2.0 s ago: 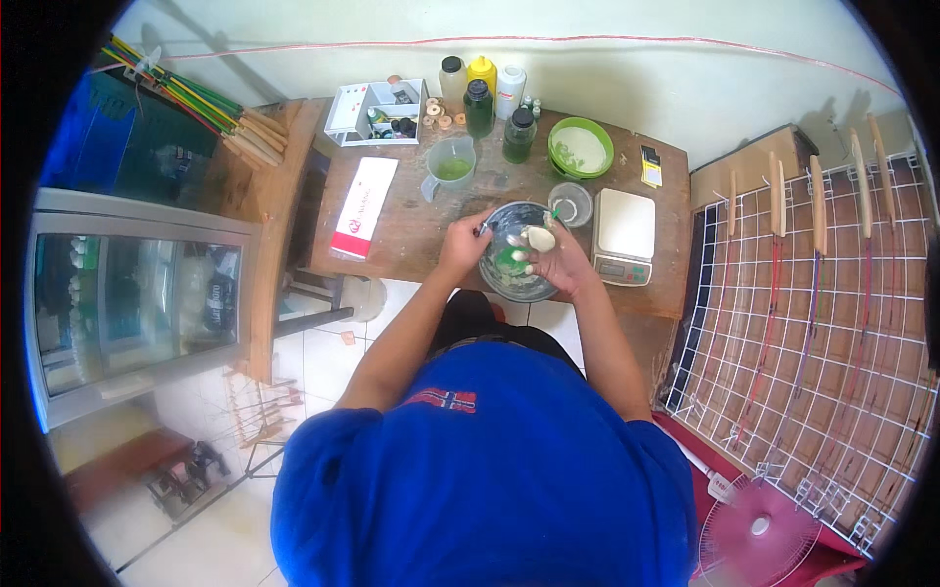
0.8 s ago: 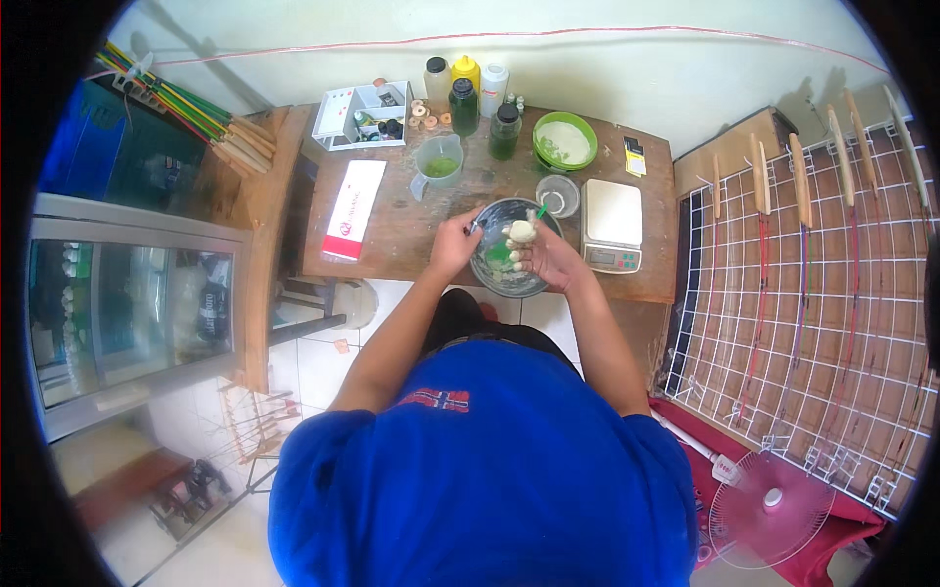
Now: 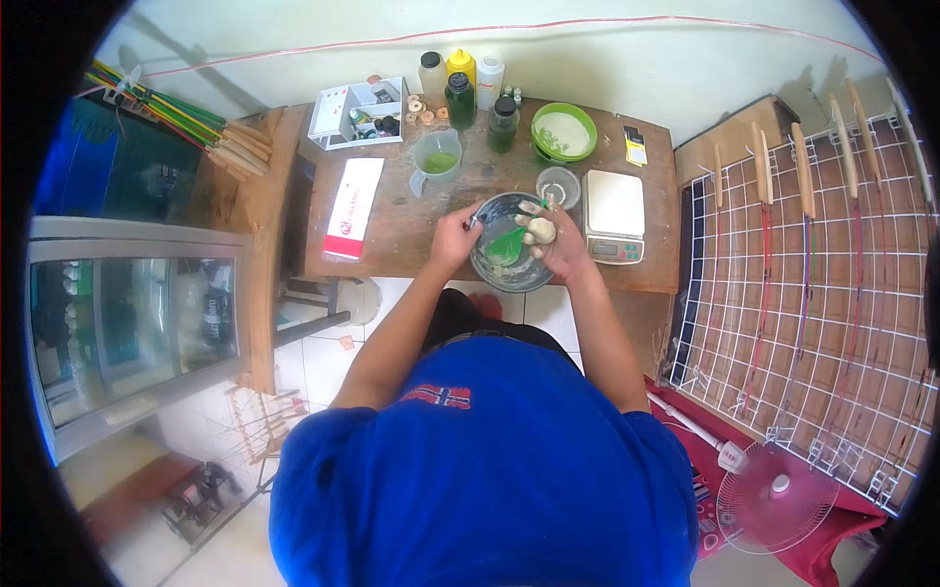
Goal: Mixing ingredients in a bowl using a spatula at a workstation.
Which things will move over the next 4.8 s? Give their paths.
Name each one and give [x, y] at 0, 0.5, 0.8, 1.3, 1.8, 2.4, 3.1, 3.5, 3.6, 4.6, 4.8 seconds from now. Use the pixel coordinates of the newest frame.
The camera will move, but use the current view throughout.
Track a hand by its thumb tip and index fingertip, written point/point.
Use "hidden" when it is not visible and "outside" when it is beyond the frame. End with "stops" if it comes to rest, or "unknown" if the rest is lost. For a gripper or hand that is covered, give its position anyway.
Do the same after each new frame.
pale dough lump: [542, 230] [521, 235] [518, 257] [508, 257] [499, 264] [501, 266] [503, 269] [512, 246] [526, 245] [513, 241] [537, 231]
right hand: [551, 202]/[526, 213] [522, 217]/[507, 233] [514, 267]/[518, 256] [511, 268]/[506, 247] [507, 275]/[501, 259] [506, 269]/[505, 263] [513, 274]/[501, 264] [522, 238]/[508, 236] [531, 223]/[512, 229] [521, 225]/[502, 233] [536, 210]/[510, 222]

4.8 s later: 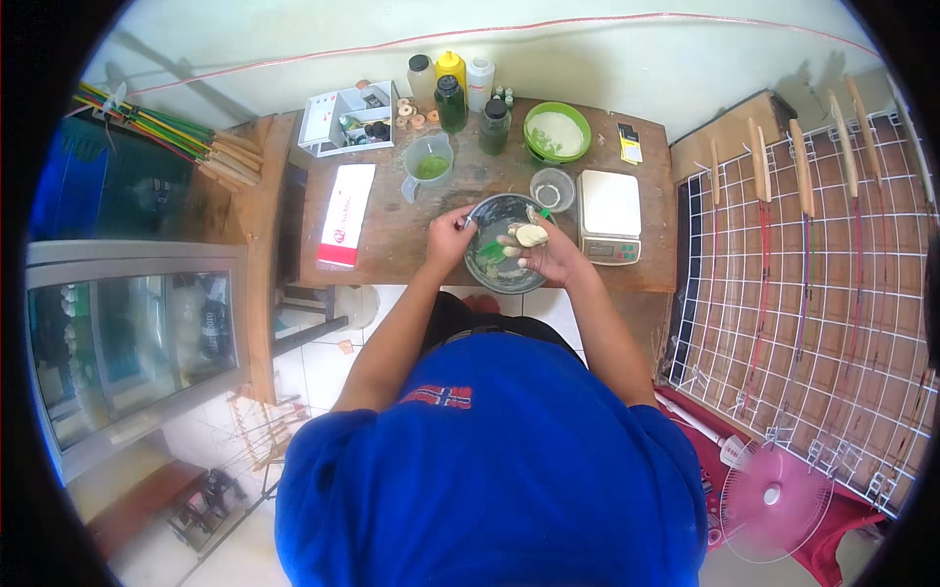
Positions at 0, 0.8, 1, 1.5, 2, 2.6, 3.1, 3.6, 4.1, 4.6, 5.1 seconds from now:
pale dough lump: [530, 235] [532, 238] [531, 251] [515, 238] [533, 251] [529, 241] [514, 222] [509, 253] [512, 250] [515, 247] [518, 244]
left hand: [474, 224]/[472, 207] [478, 253]/[462, 228] [467, 270]/[446, 243] [465, 245]/[444, 233] [472, 238]/[459, 222] [468, 226]/[454, 216] [466, 224]/[453, 212] [469, 226]/[456, 210] stops
right hand: [528, 214]/[502, 227] [532, 218]/[509, 231] [537, 213]/[519, 231] [535, 217]/[511, 224] [538, 216]/[523, 232] [535, 208]/[521, 226] [525, 209]/[503, 215] [497, 239]/[501, 247] [490, 266]/[497, 254] [487, 264]/[493, 256] [512, 231]/[503, 232]

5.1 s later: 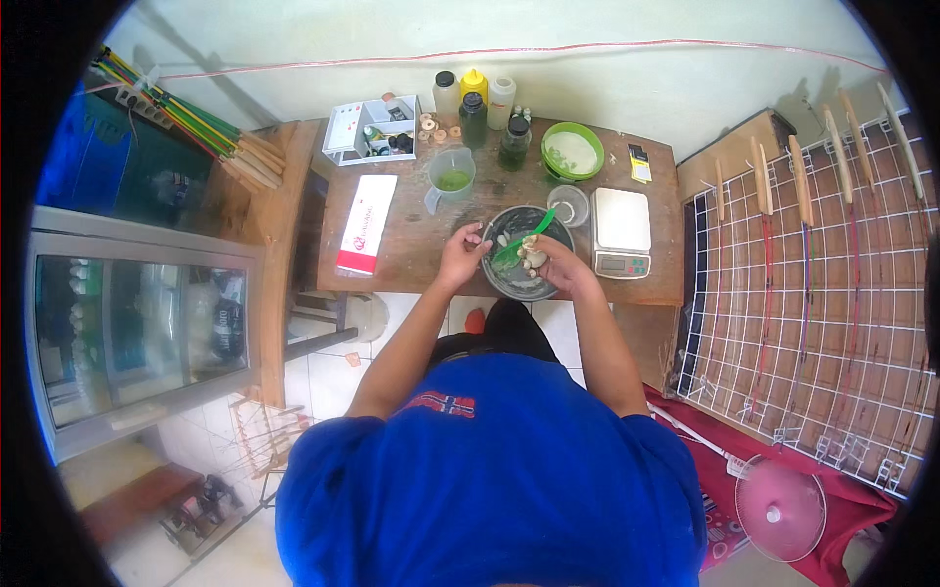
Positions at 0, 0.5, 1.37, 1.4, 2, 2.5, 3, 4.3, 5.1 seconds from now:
pale dough lump: [535, 257] hidden hidden hidden hidden [524, 251] [524, 262] [516, 246] [515, 245]
green plastic spatula: [524, 241] [531, 235] [527, 229] [525, 229] [549, 234] stops
left hand: [490, 245]/[481, 226] [489, 247]/[480, 227] [495, 246]/[485, 227] [495, 246]/[486, 227] [495, 247]/[485, 229] [494, 249]/[485, 231] [493, 247]/[482, 229] [484, 227]/[475, 218] [482, 226]/[479, 220]
right hand: [530, 244]/[520, 245] [507, 265]/[515, 243] [541, 228]/[540, 229] [540, 228]/[540, 228] [518, 255]/[522, 249] [515, 257]/[518, 254] [516, 254]/[513, 253] [523, 227]/[505, 237] [529, 223]/[506, 233]

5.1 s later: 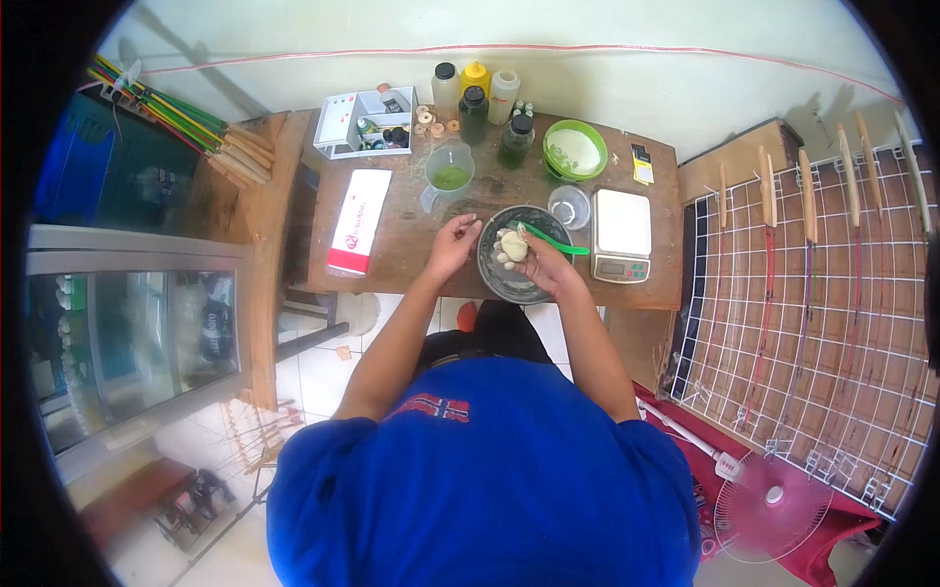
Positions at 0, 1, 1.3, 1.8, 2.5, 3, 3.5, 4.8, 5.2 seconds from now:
pale dough lump: [514, 247] [525, 251] [513, 254] [500, 256] [515, 245] [532, 251] [530, 258] [516, 241] [531, 248]
left hand: [481, 225]/[476, 218] [474, 218]/[478, 220] [475, 218]/[479, 221] [476, 224]/[477, 224] [473, 227]/[477, 227] [475, 227]/[479, 228] [475, 221]/[481, 229] [454, 216]/[467, 225] [456, 212]/[471, 223]
right hand: [529, 224]/[505, 234] [528, 221]/[512, 233] [503, 241]/[506, 247] [505, 260]/[504, 250] [524, 231]/[511, 236] [537, 223]/[516, 235] [533, 221]/[520, 240] [531, 222]/[504, 227] [538, 216]/[515, 225]

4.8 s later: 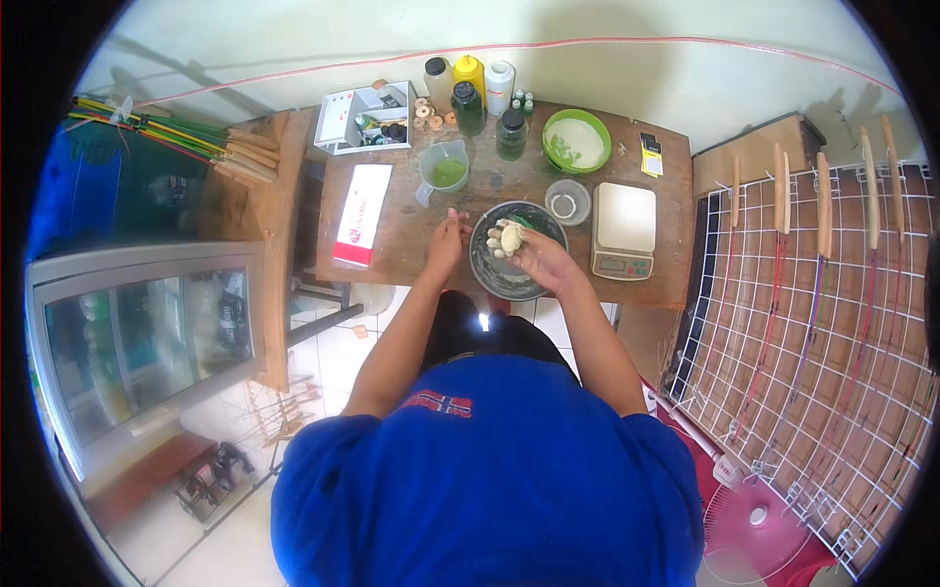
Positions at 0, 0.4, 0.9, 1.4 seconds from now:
pale dough lump: [511, 236] [527, 243] [512, 233] [533, 244]
right hand: [526, 217]/[500, 222] [535, 210]/[512, 219] [528, 213]/[506, 220] [545, 211]/[521, 224]

